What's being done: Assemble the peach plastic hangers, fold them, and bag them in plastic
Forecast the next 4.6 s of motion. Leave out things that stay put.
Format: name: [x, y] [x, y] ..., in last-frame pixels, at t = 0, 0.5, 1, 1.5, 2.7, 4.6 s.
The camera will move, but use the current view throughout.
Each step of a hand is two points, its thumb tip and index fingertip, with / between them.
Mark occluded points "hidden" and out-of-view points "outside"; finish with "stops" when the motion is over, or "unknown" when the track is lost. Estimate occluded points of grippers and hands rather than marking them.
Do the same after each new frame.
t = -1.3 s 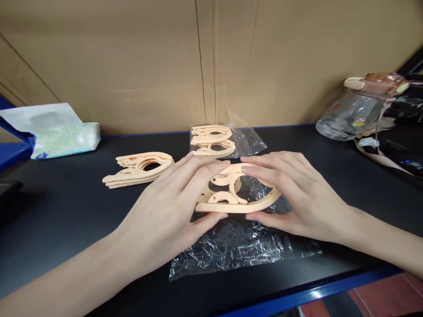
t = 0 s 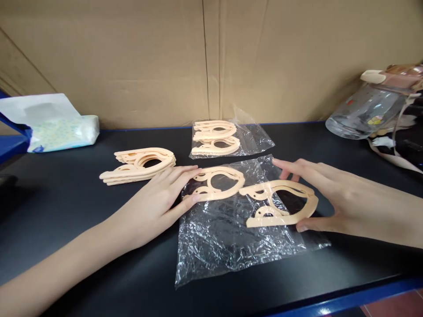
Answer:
folded peach plastic hanger: [280, 203] [262, 217] [242, 223] [229, 229] [220, 234] [220, 234]
left hand: [202, 198]/[204, 173] [202, 204]/[204, 172] [199, 205]/[206, 173] [203, 248]/[209, 179] [204, 208]/[209, 174] [138, 167]/[133, 138]
right hand: [293, 218]/[272, 163] [286, 237]/[258, 176] [275, 235]/[251, 180] [268, 224]/[247, 179] [265, 211]/[244, 181] [286, 186]/[274, 179]

